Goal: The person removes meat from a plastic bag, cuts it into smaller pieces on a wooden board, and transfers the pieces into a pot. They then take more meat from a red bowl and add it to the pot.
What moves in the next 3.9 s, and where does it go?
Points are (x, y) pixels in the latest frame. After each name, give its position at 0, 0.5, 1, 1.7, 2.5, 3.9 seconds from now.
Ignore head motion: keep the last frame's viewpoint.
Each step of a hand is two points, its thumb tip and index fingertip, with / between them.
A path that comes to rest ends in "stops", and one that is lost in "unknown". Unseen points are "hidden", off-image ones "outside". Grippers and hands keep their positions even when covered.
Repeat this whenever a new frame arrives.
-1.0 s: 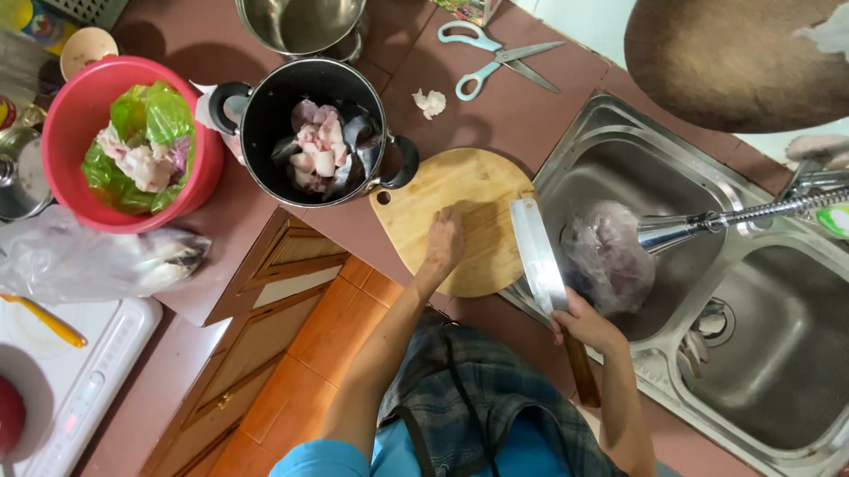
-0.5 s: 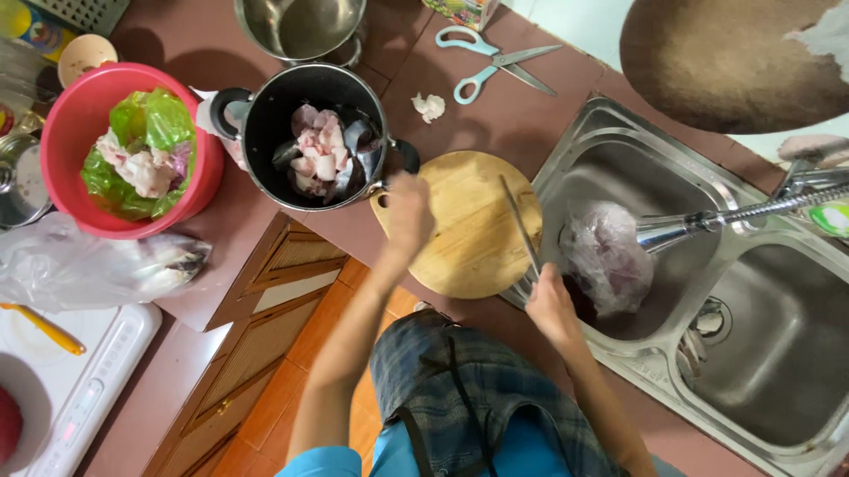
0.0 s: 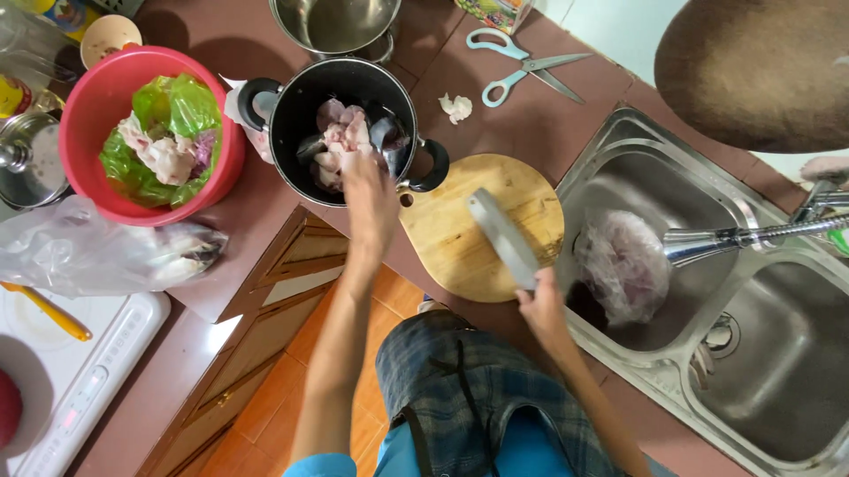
cleaver knife with wooden handle: (520, 265) (557, 268) (508, 258) (521, 220) (490, 220) (490, 220)
left hand: (387, 179)/(381, 157) (479, 262)/(481, 253) (393, 184)/(398, 176) (443, 183)/(449, 177) (497, 173)/(497, 165) (272, 343)/(272, 336)
right hand: (519, 290)/(537, 275) (549, 295)/(569, 282) (502, 283)/(518, 267) (508, 242)/(535, 220) (574, 348)/(579, 346) (503, 353)/(499, 345)

